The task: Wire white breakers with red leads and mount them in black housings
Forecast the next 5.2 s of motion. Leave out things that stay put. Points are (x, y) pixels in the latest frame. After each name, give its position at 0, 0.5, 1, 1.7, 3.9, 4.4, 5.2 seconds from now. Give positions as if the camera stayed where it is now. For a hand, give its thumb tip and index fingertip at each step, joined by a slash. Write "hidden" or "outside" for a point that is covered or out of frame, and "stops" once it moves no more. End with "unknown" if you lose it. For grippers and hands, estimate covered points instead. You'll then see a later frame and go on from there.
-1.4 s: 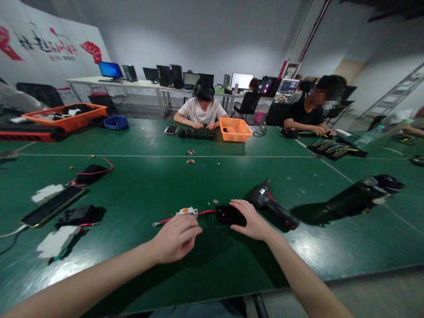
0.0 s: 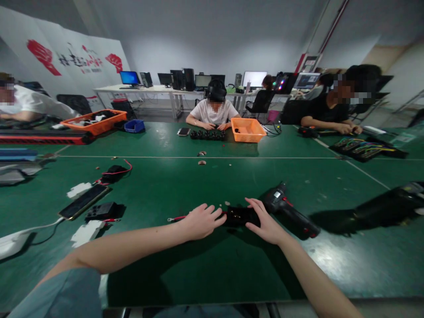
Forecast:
black housing wired to a white breaker: (235, 216) (240, 216) (242, 214) (239, 208) hidden (163, 165) (168, 166)
left hand: (215, 228)/(228, 216) (218, 221)/(232, 214) (227, 219)/(234, 212) (220, 212)/(230, 206) unknown
right hand: (247, 222)/(246, 199) (249, 219)/(248, 198) (251, 216)/(248, 198) (253, 211)/(248, 198) (100, 213)/(108, 206) (88, 215)/(84, 222) (87, 214)/(88, 215)

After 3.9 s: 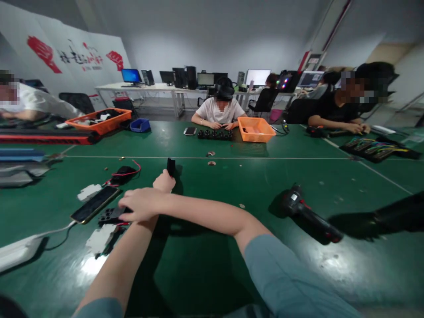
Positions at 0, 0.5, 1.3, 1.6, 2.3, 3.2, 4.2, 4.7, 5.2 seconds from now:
black housing: (113, 215) hidden hidden hidden (104, 220) (105, 218) (147, 196) (239, 200) (239, 199)
right hand: (117, 218)/(123, 210) (102, 219)/(99, 227) (101, 218)/(101, 219) (103, 215)/(103, 217) (108, 215)/(109, 214) (104, 220)/(110, 213) (153, 202)/(154, 194) (243, 204)/(241, 197) (246, 200)/(244, 194)

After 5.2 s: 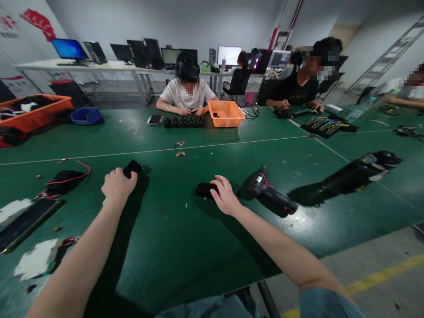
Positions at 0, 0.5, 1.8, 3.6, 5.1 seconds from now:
black housing wired to a white breaker: (132, 169) (131, 172) (134, 173) (123, 180) (124, 180)
white circuit breaker: (38, 259) (38, 259) (195, 223) (197, 217) (197, 217)
left hand: (135, 172)/(124, 172) (131, 175)/(128, 166) (139, 173)/(132, 172) (124, 209)/(129, 191) (134, 197)/(126, 195)
right hand: (213, 190)/(211, 184) (160, 203)/(160, 196) (193, 238)/(183, 220) (47, 259)/(43, 254) unknown

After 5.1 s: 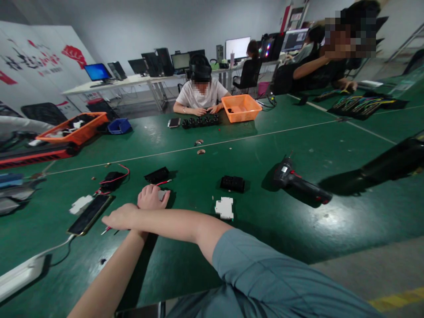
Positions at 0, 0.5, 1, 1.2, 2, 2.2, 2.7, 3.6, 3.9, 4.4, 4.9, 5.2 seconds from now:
black housing wired to a white breaker: (157, 177) (159, 175) (160, 172) (165, 173) (152, 187) (152, 186) (152, 185) (145, 189) (155, 188) (148, 197) (139, 205) (137, 207)
short red lead: hidden hidden (164, 189) (236, 173) (250, 202) (252, 199) (256, 196) (256, 196) (261, 195) (263, 190) (265, 189) (267, 185)
short red lead: hidden hidden (164, 192) (236, 178) (250, 207) (252, 202) (256, 199) (257, 198) (260, 197) (263, 192) (266, 191) (263, 185)
left hand: (167, 191)/(160, 190) (164, 189)/(158, 185) (169, 185)/(163, 173) (170, 180)/(162, 167) (152, 193)/(145, 180) (152, 193)/(146, 179) (151, 191)/(145, 179) (146, 192)/(132, 175) (157, 187)/(152, 179) (148, 198)/(144, 187) (139, 205)/(136, 194) (137, 208)/(136, 196)

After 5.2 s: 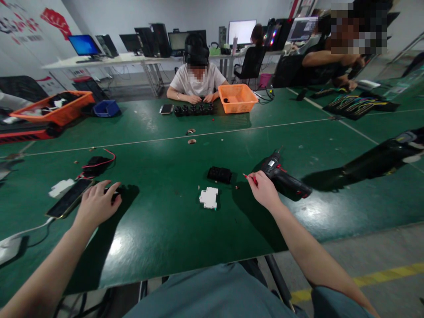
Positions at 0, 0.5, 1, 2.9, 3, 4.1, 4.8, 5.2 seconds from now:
black housing wired to a white breaker: (116, 193) (96, 194) (96, 194) (83, 213) (83, 213) (94, 206) stops
short red lead: (248, 178) (247, 179) (190, 210) (193, 221) stops
left hand: (120, 194)/(120, 183) (135, 191)/(137, 180) (207, 258)/(209, 256) (121, 189)/(120, 187) (120, 190)/(119, 188) (152, 188)/(154, 184) (151, 193)/(151, 189) (153, 191)/(153, 189)
right hand: (248, 177)/(248, 180) (252, 177)/(254, 183) (184, 196)/(195, 200) (223, 183)/(222, 178) (224, 181)/(223, 177) (216, 185)/(216, 179) (207, 200)/(206, 193) (209, 202)/(208, 195)

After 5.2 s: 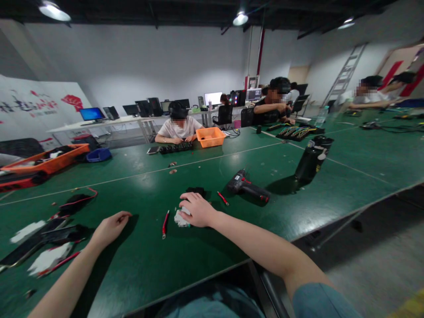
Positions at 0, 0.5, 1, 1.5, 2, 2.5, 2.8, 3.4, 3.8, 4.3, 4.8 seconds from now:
black housing: (195, 191) (187, 193) stops
left hand: (129, 218)/(130, 217) (108, 213)/(108, 213) (107, 214)/(102, 216) (108, 215)/(107, 213) (130, 213)/(132, 208) (171, 203)/(174, 203) (173, 212)/(177, 211) (174, 213)/(178, 212) (174, 213)/(178, 213) (173, 212)/(177, 211) (170, 207)/(171, 209)
right hand: (179, 214)/(180, 208) (187, 207)/(186, 203) (187, 207)/(187, 203) (187, 207)/(187, 203) (187, 208)/(187, 204) (186, 209)/(186, 205) (185, 210)/(184, 206) (185, 211)/(185, 206) (185, 221)/(182, 213) (197, 214)/(190, 207) (196, 215)/(197, 215)

